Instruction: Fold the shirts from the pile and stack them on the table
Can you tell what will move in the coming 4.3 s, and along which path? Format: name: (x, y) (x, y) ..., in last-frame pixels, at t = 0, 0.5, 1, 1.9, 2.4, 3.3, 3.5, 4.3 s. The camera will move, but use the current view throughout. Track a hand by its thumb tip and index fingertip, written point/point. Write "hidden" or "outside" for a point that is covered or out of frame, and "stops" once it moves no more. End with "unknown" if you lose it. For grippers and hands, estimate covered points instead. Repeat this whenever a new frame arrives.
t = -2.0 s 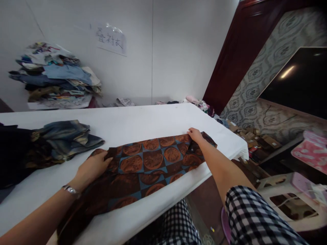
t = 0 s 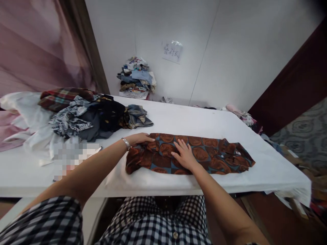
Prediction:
brown and blue circle-patterned shirt: (188, 154) (195, 155) (207, 156) (208, 156) (210, 158) (192, 153) stops
left hand: (157, 142)/(154, 142) (167, 139)/(164, 142) (181, 134)/(177, 132) (178, 149)/(177, 145) (179, 149)/(177, 146) (159, 145)/(157, 144) (158, 148)/(153, 142) (156, 153)/(157, 148)
right hand: (172, 153)/(174, 144) (174, 151)/(174, 142) (200, 146)/(201, 140) (200, 153)/(200, 145) (185, 158)/(186, 149) (173, 155)/(173, 144) (176, 144)/(174, 137) (166, 128)/(165, 126)

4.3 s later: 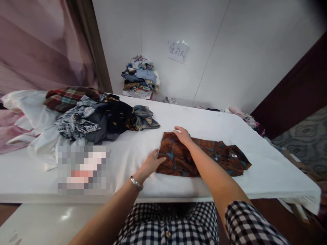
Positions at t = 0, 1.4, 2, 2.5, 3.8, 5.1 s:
brown and blue circle-patterned shirt: (202, 155) (212, 156) (210, 157) (210, 157) (212, 156) (208, 158)
left hand: (166, 157)/(165, 151) (191, 146)/(187, 143) (192, 135)/(189, 131) (198, 133)/(194, 136) (195, 145)/(186, 140) (207, 141)/(205, 139)

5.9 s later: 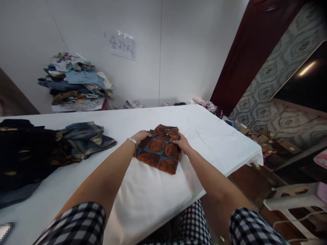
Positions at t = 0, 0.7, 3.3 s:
brown and blue circle-patterned shirt: (160, 148) (153, 133) (153, 157)
left hand: (154, 136)/(153, 136) (137, 144)/(133, 126) unknown
right hand: (172, 141)/(174, 133) (174, 141)/(174, 129) (160, 155)/(161, 151)

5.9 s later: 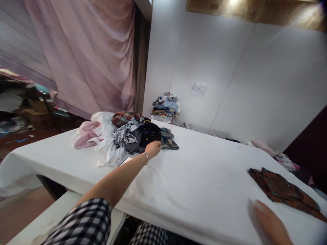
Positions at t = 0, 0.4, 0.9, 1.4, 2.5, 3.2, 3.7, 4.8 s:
navy shirt with colored dots: (150, 134) (150, 134) (150, 134) (149, 138) (195, 162) (215, 173) (210, 172) (208, 173)
gray-blue plaid shirt: (168, 139) (168, 138) (172, 138) (173, 154) (174, 167) (164, 148) (161, 142) (148, 139)
dark shirt with gold-brown pattern: (162, 137) (162, 137) (162, 137) (162, 137) (162, 137) (169, 138) (168, 136) (157, 132)
left hand: (160, 146)/(161, 146) (165, 147)/(166, 146) (179, 147)/(181, 151) (174, 157)/(173, 154) (220, 189)/(219, 190) (179, 159)/(181, 145) (158, 132)/(157, 133) (159, 137)/(158, 135)
right hand: (245, 202)/(242, 201) (197, 185)/(194, 179) (200, 183)/(201, 177) (198, 186)/(197, 180) unknown

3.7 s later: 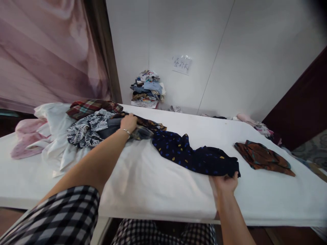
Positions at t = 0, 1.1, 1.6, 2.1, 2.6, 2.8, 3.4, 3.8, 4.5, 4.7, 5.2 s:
navy shirt with colored dots: (197, 157) (195, 157) (194, 157) (189, 129) (182, 152) (181, 152) (185, 158) (187, 164) (182, 164) (183, 161) (193, 162)
gray-blue plaid shirt: (140, 133) (122, 132) (126, 136) stops
dark shirt with gold-brown pattern: (148, 125) (134, 121) stops
left hand: (135, 121)/(134, 123) (139, 127)/(138, 124) (175, 147)/(174, 143) (158, 131)/(158, 132) (165, 168)/(165, 161) (164, 166)/(163, 159) (142, 159)/(143, 164) (157, 177)/(158, 171) (139, 185)/(151, 180) (135, 172)/(146, 164) (164, 161)/(165, 159)
right hand: (237, 169)/(224, 157) (237, 168)/(229, 162) (233, 162)/(223, 156) (223, 143)/(221, 141) (199, 157)/(199, 149) (201, 152)/(199, 145) (242, 173)/(239, 170) (230, 165)/(225, 159) (189, 137)/(188, 137) (200, 124)/(199, 123) (217, 140)/(214, 135)

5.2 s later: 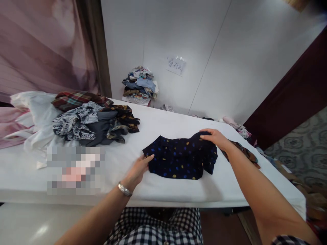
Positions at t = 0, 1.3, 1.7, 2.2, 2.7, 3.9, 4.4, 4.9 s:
navy shirt with colored dots: (180, 157) (181, 147) (188, 140) (188, 110) (184, 82) (176, 153) (172, 155) (175, 150)
left hand: (154, 155)/(155, 154) (191, 124)/(197, 125) (176, 137)/(175, 128) (197, 141)/(181, 126) (162, 96)/(160, 83) (164, 135)/(163, 135) (161, 134)/(159, 135) (170, 123)/(170, 118)
right hand: (201, 137)/(199, 133) (185, 136)/(183, 130) (201, 112)/(198, 115) (207, 48)/(192, 58) (266, 55)/(249, 52) (207, 145)/(204, 143) (199, 141)/(197, 140) (202, 135)/(202, 132)

